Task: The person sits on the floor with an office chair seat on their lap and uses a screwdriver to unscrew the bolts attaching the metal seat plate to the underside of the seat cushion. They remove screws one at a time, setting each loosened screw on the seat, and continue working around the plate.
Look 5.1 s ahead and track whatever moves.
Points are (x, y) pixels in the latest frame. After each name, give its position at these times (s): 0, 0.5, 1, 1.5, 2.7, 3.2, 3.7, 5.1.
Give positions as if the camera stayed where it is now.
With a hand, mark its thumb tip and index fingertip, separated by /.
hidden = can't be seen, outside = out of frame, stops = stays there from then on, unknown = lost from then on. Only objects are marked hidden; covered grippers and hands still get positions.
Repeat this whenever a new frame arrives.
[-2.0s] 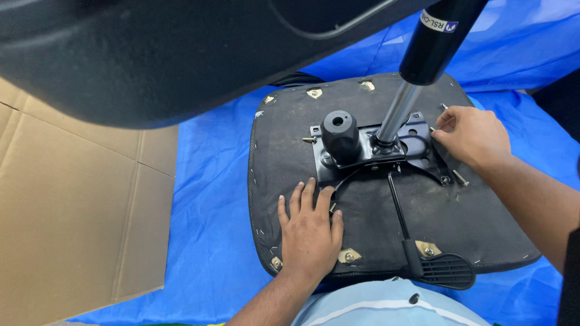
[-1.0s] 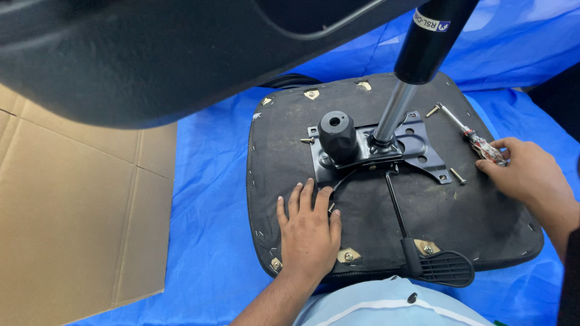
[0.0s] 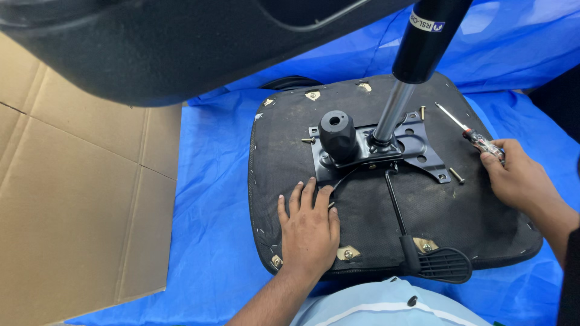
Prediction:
screwdriver with patterned handle: (473, 137) (482, 154) (455, 178) (305, 185) (243, 232) (244, 234) (244, 244) (244, 245)
left hand: (333, 211)/(325, 187) (338, 207)/(323, 180) (451, 222)/(453, 151) (328, 186)/(320, 162) (251, 230)/(240, 211) (256, 237)/(247, 214) (255, 233)/(223, 233) (228, 227)/(217, 230)
right hand: (485, 156)/(495, 149) (506, 169)/(505, 162) (464, 179)/(466, 165) (359, 219)/(351, 196) (277, 263)/(273, 256) (280, 267)/(275, 261) stops

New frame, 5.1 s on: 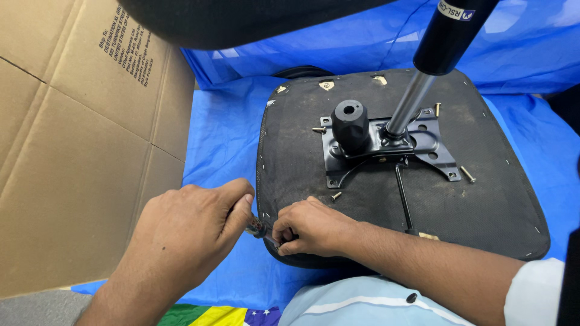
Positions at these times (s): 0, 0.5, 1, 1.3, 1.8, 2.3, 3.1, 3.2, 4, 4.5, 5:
left hand: (241, 206)/(229, 209) (252, 200)/(239, 201) (256, 198)/(245, 202) (257, 197)/(258, 181) (263, 203)/(256, 192) (252, 197)/(238, 205) (251, 199)/(236, 208) (256, 197)/(246, 196) (255, 200)/(243, 198) (249, 204)/(240, 211) (249, 201)/(239, 195)

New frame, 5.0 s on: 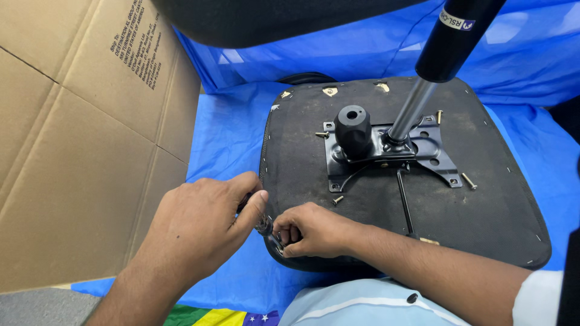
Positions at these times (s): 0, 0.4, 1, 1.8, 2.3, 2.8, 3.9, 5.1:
screwdriver with patterned handle: (263, 223) (266, 222) (267, 224) (270, 222) (266, 218) (268, 220) (271, 220) (275, 220)
left hand: (256, 200)/(245, 195) (260, 197)/(252, 195) (268, 199)/(247, 204) (267, 205)/(258, 203) (280, 212)/(264, 214) (271, 210)/(259, 208) (272, 203)/(273, 189) (271, 200)/(265, 198)

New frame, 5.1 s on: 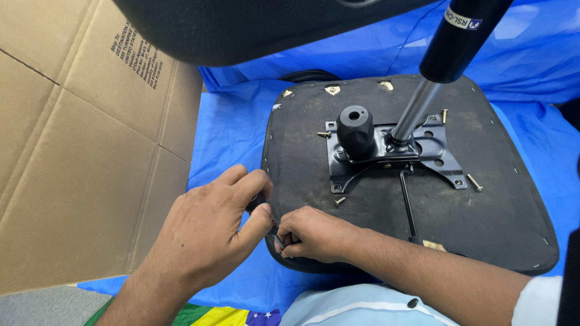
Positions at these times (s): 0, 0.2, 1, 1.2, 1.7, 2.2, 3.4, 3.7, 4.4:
left hand: (266, 204)/(260, 201) (263, 203)/(264, 192) (265, 200)/(260, 197) (265, 197)/(253, 199) (266, 196)/(253, 198) (255, 197)/(254, 195) (264, 198)/(252, 198) (262, 195)/(263, 176) (262, 204)/(248, 211)

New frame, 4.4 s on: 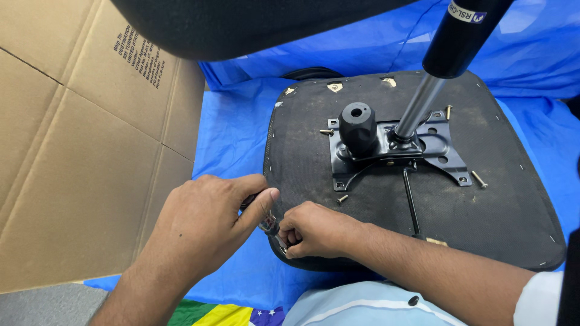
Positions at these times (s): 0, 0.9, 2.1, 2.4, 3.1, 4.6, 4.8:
left hand: (264, 200)/(250, 208) (269, 196)/(262, 184) (268, 198)/(253, 204) (269, 198)/(268, 184) (275, 201)/(262, 201) (266, 199)/(269, 186) (270, 197)/(259, 201)

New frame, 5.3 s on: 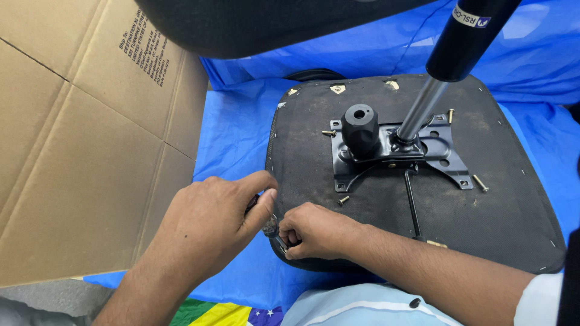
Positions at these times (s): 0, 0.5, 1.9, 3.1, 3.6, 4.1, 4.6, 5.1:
left hand: (265, 200)/(262, 193) (269, 199)/(257, 201) (277, 197)/(266, 192) (264, 193)/(265, 190) (262, 203)/(254, 196) (264, 195)/(267, 185) (271, 199)/(266, 196) (264, 197)/(262, 191)

